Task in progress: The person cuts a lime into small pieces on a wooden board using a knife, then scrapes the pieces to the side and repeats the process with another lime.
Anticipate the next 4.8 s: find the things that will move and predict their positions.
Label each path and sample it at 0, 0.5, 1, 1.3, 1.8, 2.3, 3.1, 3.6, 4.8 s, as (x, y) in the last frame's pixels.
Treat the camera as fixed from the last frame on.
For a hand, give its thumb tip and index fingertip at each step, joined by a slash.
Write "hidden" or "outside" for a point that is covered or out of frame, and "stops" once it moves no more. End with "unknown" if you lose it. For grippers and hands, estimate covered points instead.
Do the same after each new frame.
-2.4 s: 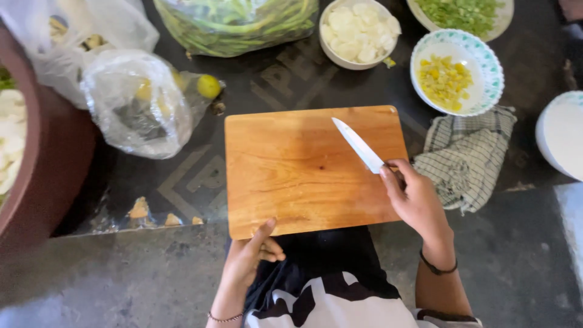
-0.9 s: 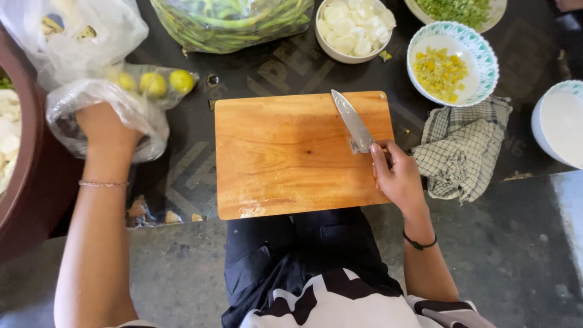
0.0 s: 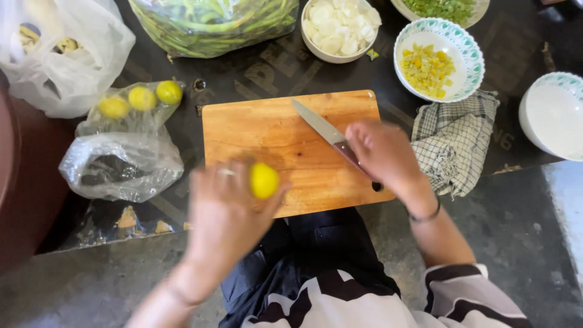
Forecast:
kitchen knife with brown handle: (335, 139) (337, 141) (337, 141) (337, 141) (328, 156) (319, 175) (305, 183) (303, 177) (301, 171)
yellow lime: (263, 180) (284, 178) (286, 179) (284, 180) (278, 167) (277, 165) stops
left hand: (286, 185)/(248, 165) (299, 178)/(276, 156) (302, 180)/(275, 153) (302, 182)/(273, 156) (290, 177)/(270, 152) (284, 177)/(280, 157) (285, 176)/(267, 157) stops
right hand: (347, 133)/(350, 133) (364, 72)/(363, 45) (377, 86)/(374, 81) (413, 68)/(414, 57) (342, 174)/(343, 159) (323, 195)/(328, 182) (308, 202)/(321, 202) (306, 194)/(318, 193) (312, 192)/(317, 179)

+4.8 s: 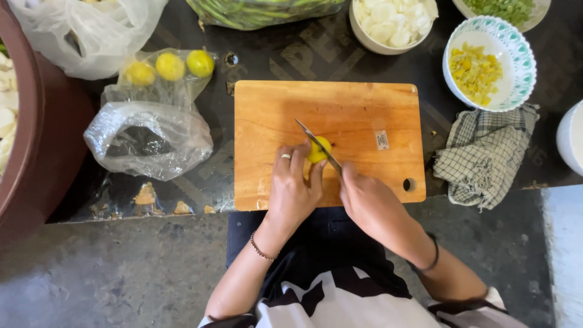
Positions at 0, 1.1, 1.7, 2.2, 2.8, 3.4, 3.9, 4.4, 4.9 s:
kitchen knife with brown handle: (333, 162) (327, 153) (332, 164) (326, 152) (340, 178) (325, 156) (348, 159) (369, 156) (357, 163)
yellow lime: (318, 149) (320, 151) (320, 153) (320, 151) (320, 151) (336, 130) (336, 130) (323, 140) (335, 154)
lime half: hidden hidden hidden hidden hidden (319, 172) (288, 138) (279, 137) (279, 137)
left hand: (320, 163)/(309, 145) (323, 163)/(307, 146) (326, 163)/(311, 151) (324, 166)/(309, 154) (324, 163)/(307, 151) (325, 168)/(318, 158) (286, 138)/(281, 126) (333, 150)/(332, 132) (328, 152)/(325, 146)
right hand: (343, 186)/(350, 172) (334, 174)/(340, 163) (345, 188)/(348, 177) (330, 165)/(337, 155) (354, 204)/(361, 196) (341, 177)/(340, 162) (347, 181)/(358, 179) (373, 180)/(379, 165) (363, 186)/(367, 175)

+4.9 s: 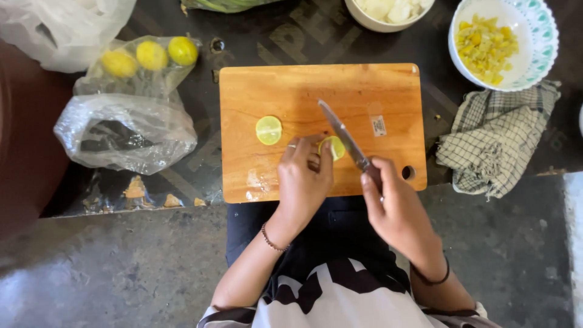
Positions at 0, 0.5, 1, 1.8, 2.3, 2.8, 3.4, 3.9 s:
kitchen knife with brown handle: (357, 156) (352, 170) (351, 167) (346, 163) (340, 147) (350, 160) (341, 149) (350, 158)
left hand: (326, 144)/(322, 138) (329, 148)/(323, 147) (326, 148)/(324, 146) (327, 148)/(324, 153) (333, 157)/(325, 148) (332, 156)/(324, 137) (340, 157)/(323, 142) (340, 150)/(321, 145)
right hand: (363, 180)/(368, 167) (355, 193)/(364, 182) (357, 193)/(367, 186) (351, 188)/(362, 173) (345, 172)/(356, 155) (356, 188)/(367, 172) (348, 169)/(355, 156) (357, 182)/(366, 168)

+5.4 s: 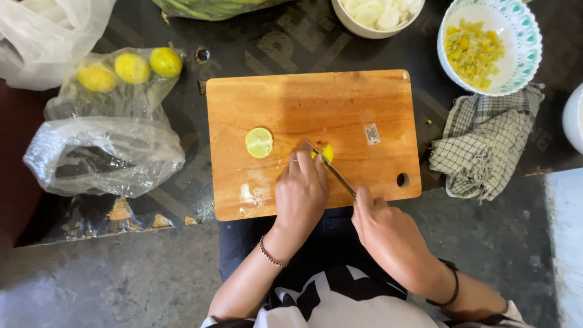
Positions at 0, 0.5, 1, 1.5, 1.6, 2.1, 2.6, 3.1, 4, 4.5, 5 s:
kitchen knife with brown handle: (346, 185) (324, 157) (322, 150) (325, 153) (332, 161) (326, 158) (311, 147) (313, 146) (332, 163) (346, 168) (372, 180)
yellow lime: (324, 153) (321, 147) (318, 148) (313, 145) (313, 143) (317, 147) (313, 145) (308, 146) (297, 150) (301, 150) (306, 150)
left hand: (319, 156)/(306, 146) (324, 166)/(312, 150) (323, 167)/(313, 165) (309, 152)/(299, 148) (305, 152)/(298, 142) (308, 155)/(303, 148) (310, 162)/(302, 150) (308, 157)/(297, 150) (305, 157)/(294, 151) (310, 161)/(300, 154) (311, 163)/(304, 148)
right hand: (355, 209)/(365, 200) (343, 185)/(346, 177) (336, 173)/(338, 155) (336, 179)/(342, 161) (343, 187)/(348, 165) (339, 184)/(346, 174) (322, 169)/(327, 160) (319, 165)/(326, 150) (340, 183)/(352, 175) (359, 189)/(369, 179) (388, 201)/(396, 190)

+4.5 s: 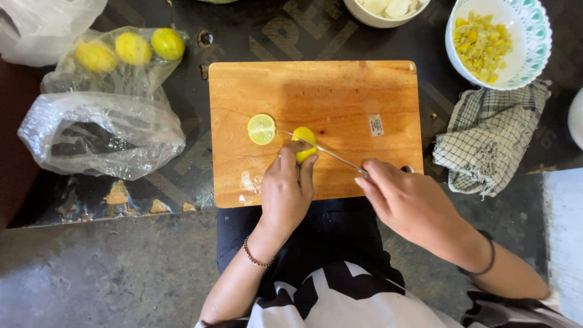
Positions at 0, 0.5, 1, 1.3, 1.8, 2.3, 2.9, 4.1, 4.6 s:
kitchen knife with brown handle: (349, 164) (375, 177) (349, 163) (337, 159) (320, 152) (307, 148) (338, 160) (320, 177) (309, 166)
yellow lime: (304, 144) (309, 144) (308, 149) (306, 150) (307, 152) (306, 155) (296, 164) (303, 161) (307, 162)
left hand: (313, 156)/(303, 148) (314, 158)/(307, 142) (312, 159)/(308, 140) (313, 160)/(309, 139) (313, 163)/(313, 138) (311, 167)/(312, 137) (304, 173)/(296, 155) (299, 174)/(296, 167) (299, 172)/(299, 167)
right hand: (361, 186)/(372, 175) (390, 198)/(399, 187) (367, 182)/(369, 169) (357, 180)/(358, 162) (338, 165)/(343, 157) (328, 165)/(324, 145) (347, 180)/(354, 165) (334, 205)/(328, 180) (324, 197)/(317, 168)

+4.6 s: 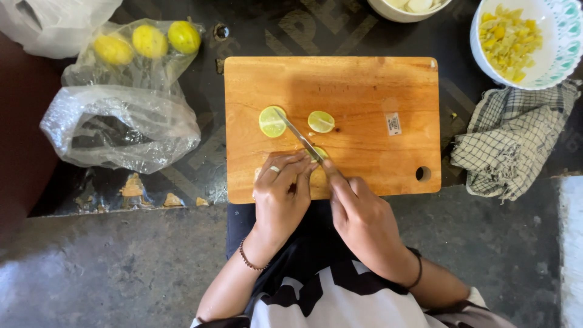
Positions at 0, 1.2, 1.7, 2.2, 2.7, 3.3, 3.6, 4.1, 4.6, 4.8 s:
kitchen knife with brown handle: (319, 159) (337, 172) (320, 144) (343, 162) (359, 153) (368, 155) (360, 160) (352, 165) (343, 155) (340, 150)
yellow lime: (317, 154) (324, 150) (323, 148) (348, 158) (348, 158) (346, 155) (341, 154) (337, 153) stops
small lime wedge: hidden hidden hidden (312, 156) (308, 149) (303, 148) stops
left hand: (309, 164)/(309, 159) (317, 162)/(315, 155) (316, 160)/(317, 155) (311, 160)/(306, 155) (304, 158)/(306, 144) (349, 166)/(341, 142) (340, 172)/(334, 148) (336, 166)/(335, 158) (335, 174)/(338, 160) (334, 173)/(337, 160)
right hand: (334, 191)/(328, 160) (346, 207)/(345, 177) (331, 175)/(330, 143) (353, 189)/(350, 164) (360, 178)/(367, 151) (371, 177)/(376, 160) (367, 186)/(371, 168) (359, 189)/(360, 162) (353, 190)/(352, 156) (345, 182)/(347, 150)

